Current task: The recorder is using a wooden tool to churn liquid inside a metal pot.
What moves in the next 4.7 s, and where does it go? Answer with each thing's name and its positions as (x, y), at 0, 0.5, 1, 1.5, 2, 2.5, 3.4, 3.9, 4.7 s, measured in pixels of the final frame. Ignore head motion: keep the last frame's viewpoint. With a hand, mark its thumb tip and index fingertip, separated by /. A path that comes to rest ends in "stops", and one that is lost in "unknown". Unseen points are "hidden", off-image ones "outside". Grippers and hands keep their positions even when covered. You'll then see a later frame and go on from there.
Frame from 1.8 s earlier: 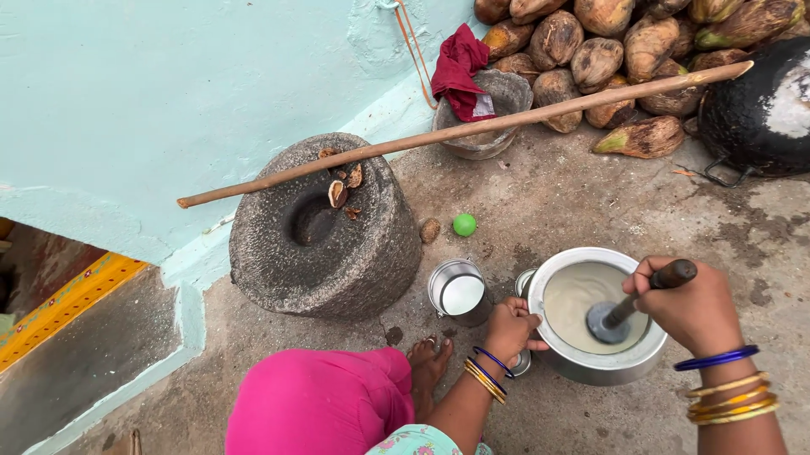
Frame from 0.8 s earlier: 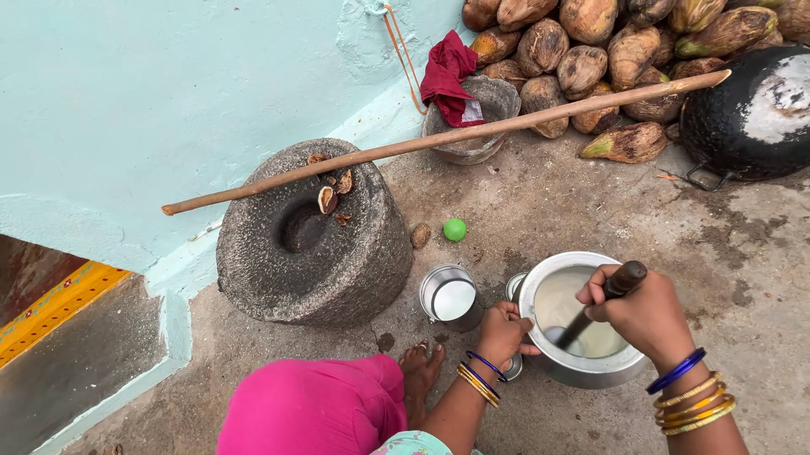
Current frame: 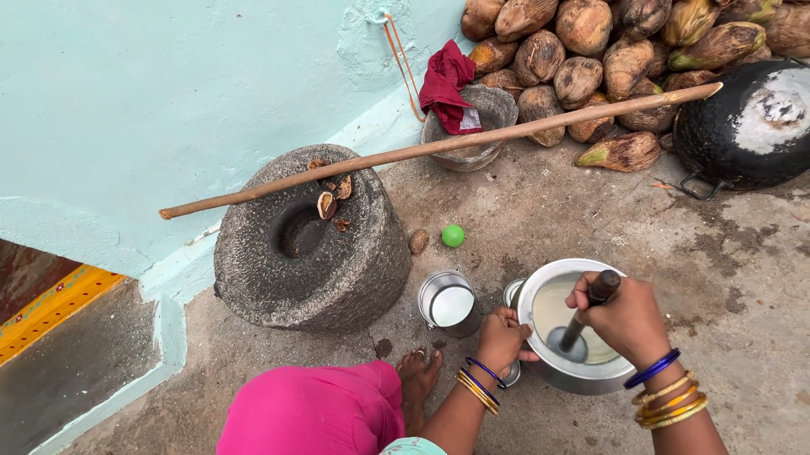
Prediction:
wooden churner with round head: (585, 316) (600, 299) (603, 317) (589, 322) (588, 302) (607, 299) (614, 306) (599, 322) (594, 321)

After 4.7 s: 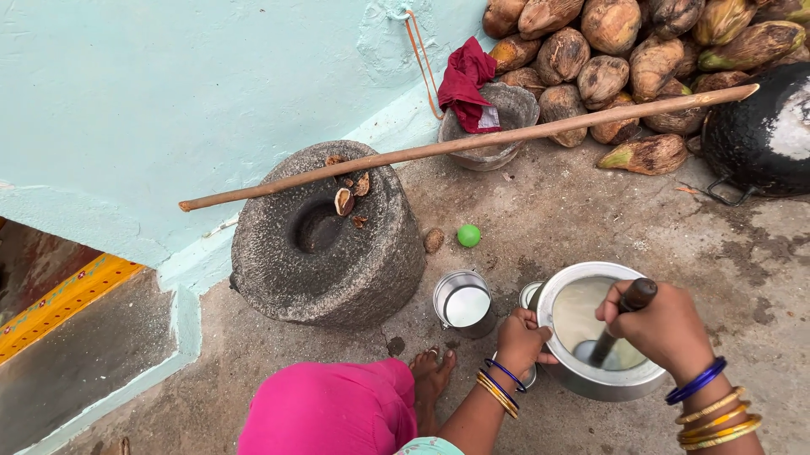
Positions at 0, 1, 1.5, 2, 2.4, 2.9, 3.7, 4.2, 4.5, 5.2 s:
wooden churner with round head: (614, 327) (624, 296) (643, 312) (629, 327) (629, 326) (616, 312) (626, 302) (627, 335) (641, 318) (631, 295)
right hand: (616, 317)/(612, 314) (612, 302)/(611, 300) (626, 305)/(621, 298) (625, 313)/(617, 309) (625, 312)/(618, 308) (618, 314)/(617, 311) (613, 305)/(616, 310) (621, 321)/(621, 322) (631, 309)/(631, 310) (619, 302)/(626, 303)

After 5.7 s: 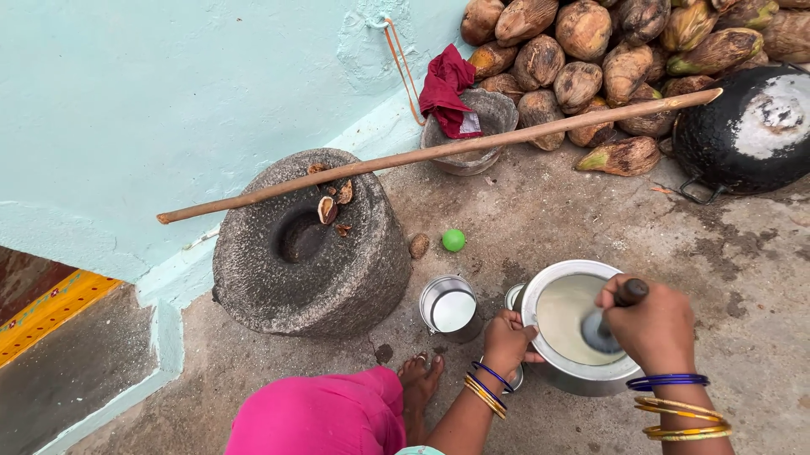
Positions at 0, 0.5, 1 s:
wooden churner with round head: (615, 313) (597, 320) (598, 301)

